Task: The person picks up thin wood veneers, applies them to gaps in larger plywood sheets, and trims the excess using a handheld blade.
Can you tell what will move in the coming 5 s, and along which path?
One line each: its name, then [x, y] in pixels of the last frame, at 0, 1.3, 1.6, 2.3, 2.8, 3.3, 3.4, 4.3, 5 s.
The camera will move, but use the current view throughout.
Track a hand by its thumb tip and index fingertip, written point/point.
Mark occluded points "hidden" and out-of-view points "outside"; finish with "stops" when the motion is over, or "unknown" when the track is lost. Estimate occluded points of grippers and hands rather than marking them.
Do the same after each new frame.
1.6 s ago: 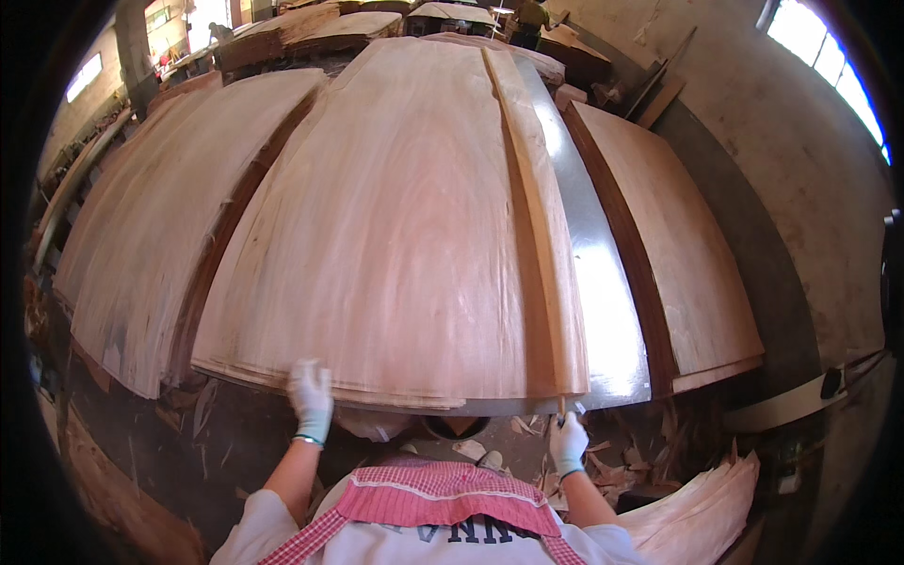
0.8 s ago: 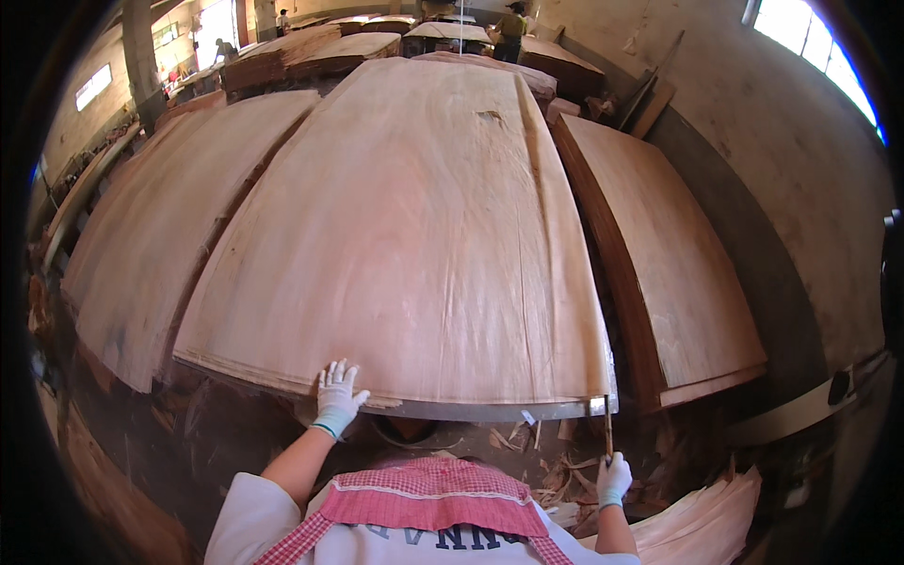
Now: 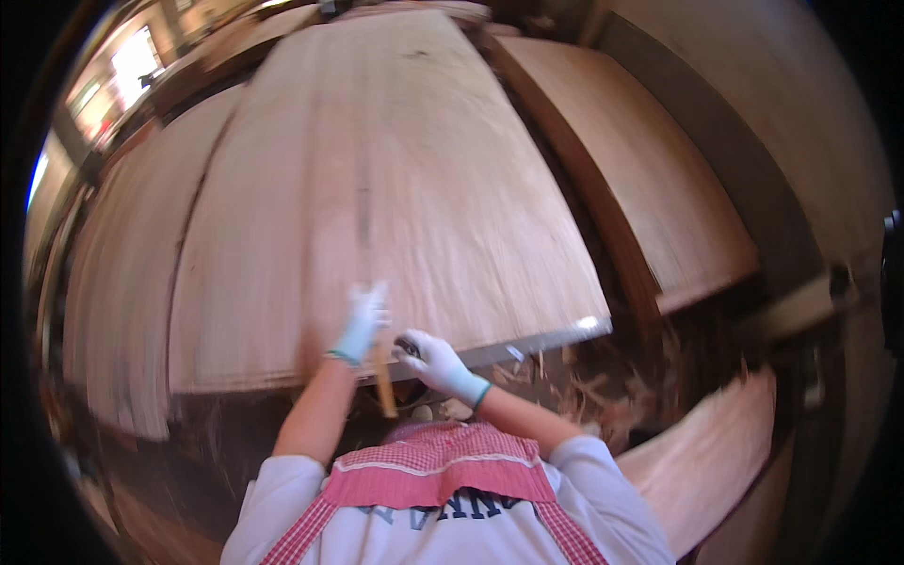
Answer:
black handheld blade: [407, 347] outside outside [614, 541] [714, 446] [710, 453] [712, 451] hidden hidden
bunch of thin pink veneer sheets: [699, 459] [699, 459] [699, 459] [699, 459] [763, 414] [752, 420] [748, 422] [758, 471] outside
left hand: [376, 287]/[373, 289] [817, 440]/[843, 417] [704, 469]/[704, 457] [708, 414]/[696, 408] [728, 416]/[725, 411] [753, 384]/[747, 379] [752, 391]/[743, 388] [754, 418]/[754, 418] [723, 430]/[729, 437]
right hand: [402, 350]/[405, 346] [586, 556]/[591, 562] outside [618, 534]/[615, 537] [712, 436]/[716, 448] [712, 446]/[708, 452] [713, 443]/[709, 450] [753, 446]/[751, 456] [822, 484]/[817, 504]

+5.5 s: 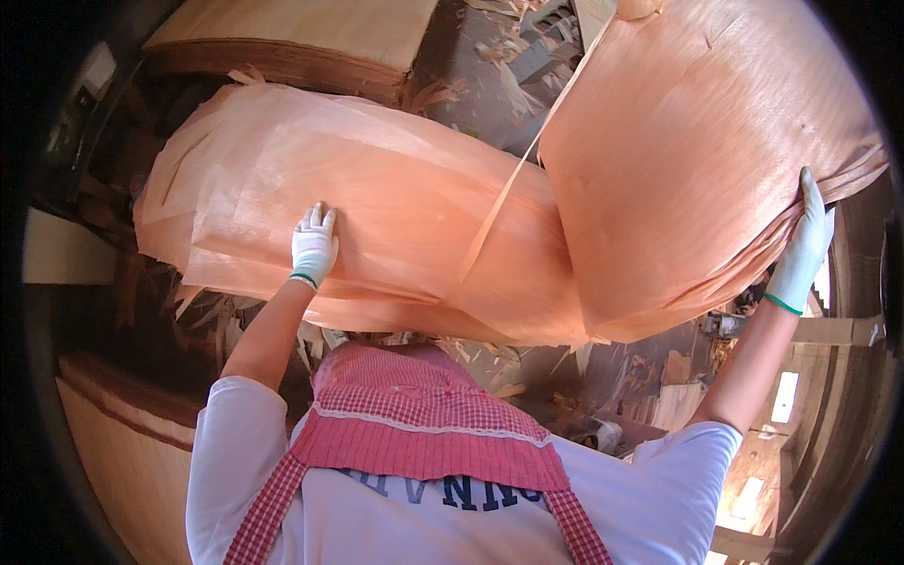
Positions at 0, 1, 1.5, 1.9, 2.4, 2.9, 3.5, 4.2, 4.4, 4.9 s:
black handheld blade: hidden hidden hidden hidden hidden [598, 219] [635, 160] [556, 349] [567, 345] [474, 309]
bunch of thin pink veneer sheets: [692, 169] [695, 170] [679, 139] [665, 117] [654, 148] [492, 175] [617, 163] [467, 221] outside outside
narrow veneer sliver: [506, 191] [133, 181] hidden hidden hidden hidden hidden hidden hidden hidden
wide pink veneer strip: hidden hidden hidden [612, 190] [510, 216] [467, 255] [539, 264] [238, 331] [189, 330] [139, 520]
left hand: [341, 234]/[334, 208] [116, 175]/[101, 148] [697, 322]/[717, 275] [596, 73]/[588, 85] [317, 51]/[316, 67] [392, 218]/[421, 216] [475, 320]/[462, 309] unknown
right hand: [809, 174]/[813, 165] [790, 129]/[792, 125] unknown

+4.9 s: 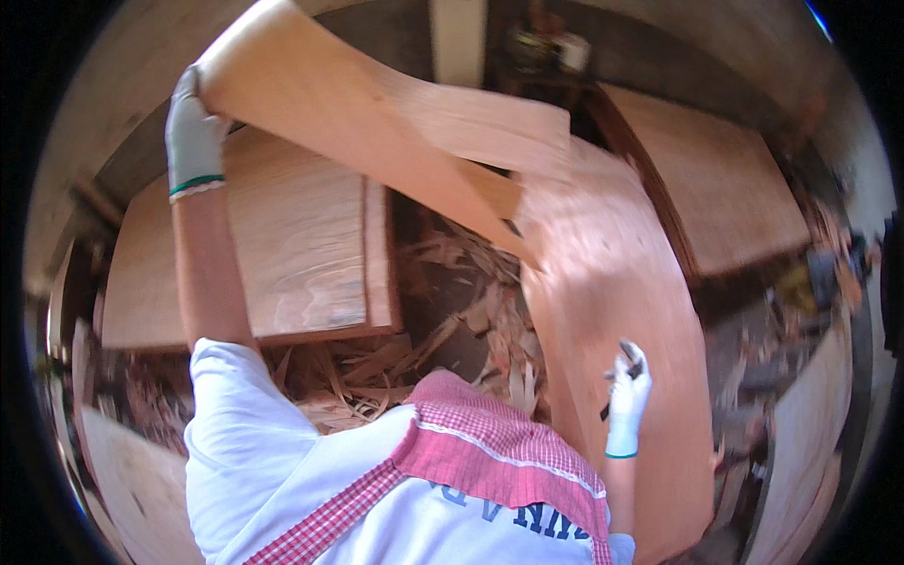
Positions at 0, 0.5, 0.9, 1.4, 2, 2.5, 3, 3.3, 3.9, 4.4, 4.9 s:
black handheld blade: [619, 379] [410, 170] [254, 290] [209, 396] [100, 430] [75, 447] hidden [113, 495] [136, 494] [139, 495] [171, 512]
wide pink veneer strip: [360, 120] [155, 198] [139, 461] [177, 547] [126, 520] hidden [158, 531] [160, 513] [157, 510] [172, 511] [294, 503]
left hand: [192, 70]/[208, 60] [85, 307]/[90, 293] unknown
right hand: [619, 359]/[624, 342] [392, 120]/[397, 132] [214, 276]/[219, 274] [197, 408]/[200, 403] [99, 439]/[102, 437] unknown

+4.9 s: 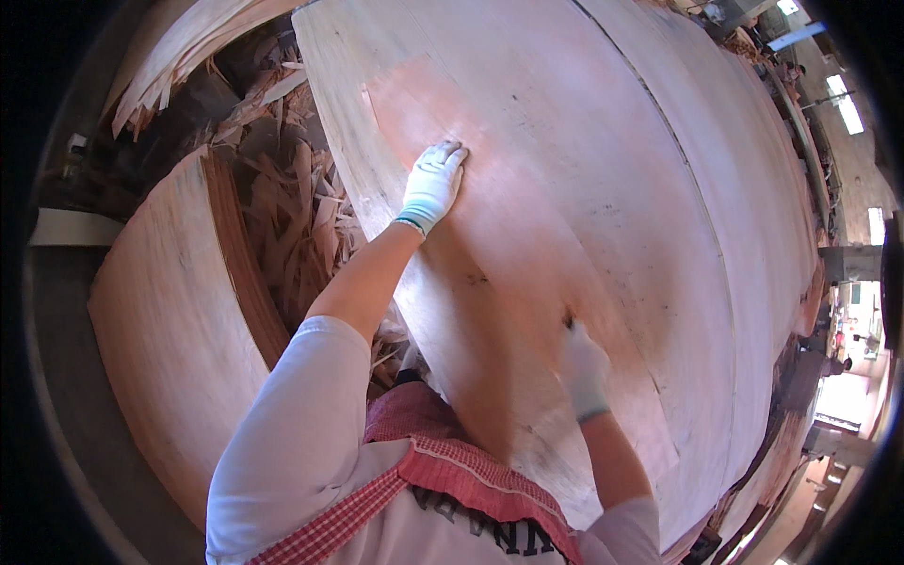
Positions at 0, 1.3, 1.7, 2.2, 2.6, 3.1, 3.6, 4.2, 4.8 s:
black handheld blade: [569, 325] [630, 471] [596, 440] [633, 347] [492, 171] [587, 287] [633, 416] [662, 459] hidden
left hand: [462, 166]/[466, 149] [585, 358]/[602, 342] [583, 361]/[597, 346] [450, 163]/[448, 136] [447, 158]/[458, 123] [551, 241]/[560, 224] [556, 266]/[570, 244] [556, 257]/[571, 238] [560, 270]/[553, 267]
right hand: [570, 339]/[576, 334] [626, 479]/[630, 479] [595, 447]/[602, 435] [623, 351]/[626, 344] [449, 162]/[450, 166] [592, 300]/[598, 301] [632, 425]/[635, 424] [655, 451]/[661, 453] unknown

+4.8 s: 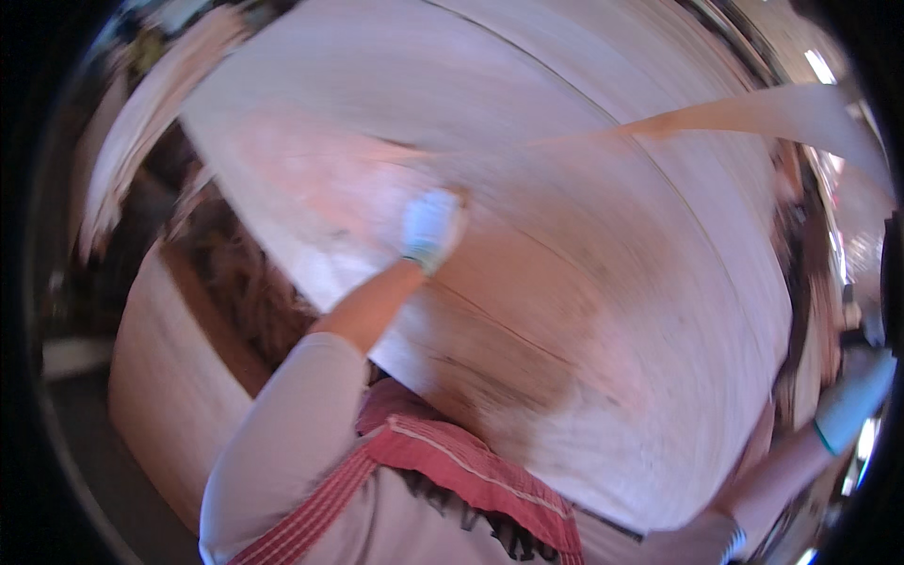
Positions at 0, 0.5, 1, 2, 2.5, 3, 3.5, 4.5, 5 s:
black handheld blade: hidden hidden hidden [696, 109] [400, 71] [385, 92] [349, 63] [387, 79] [342, 71]
tapered veneer offcut: hidden [340, 218] [402, 235] [416, 132] [386, 92] [383, 92] [382, 99] [377, 83] [367, 100]
left hand: [447, 209]/[442, 210] [475, 224]/[472, 215] [300, 158]/[314, 155] [345, 79]/[346, 84] [336, 51]/[338, 47] [345, 57]/[343, 43] [349, 60]/[346, 39] [339, 80]/[343, 73] [351, 87]/[351, 88]

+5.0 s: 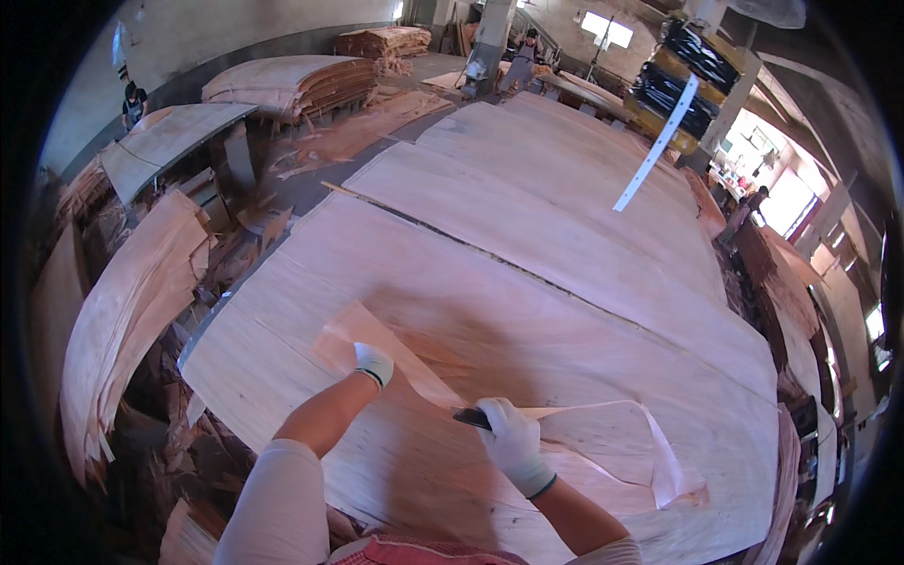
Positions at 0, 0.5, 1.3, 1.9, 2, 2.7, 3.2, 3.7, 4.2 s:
black handheld blade: [473, 418] [589, 469] hidden hidden hidden hidden outside [703, 333] [637, 315]
tapered veneer offcut: [431, 381] [552, 431] hidden outside outside hidden hidden hidden hidden
white tape strip: [657, 144] [657, 144] [657, 144] [657, 144] [657, 144] [657, 144] [653, 165] [612, 197] [692, 244]
left hand: [393, 353]/[391, 352] [509, 449]/[507, 447] [491, 535]/[497, 526] [530, 485]/[527, 483] [514, 482]/[514, 479] [547, 361]/[530, 334] [660, 186]/[654, 186] [532, 265]/[523, 258] outside/[730, 556]
right hand: [483, 420]/[489, 408] [581, 473]/[604, 437] unknown

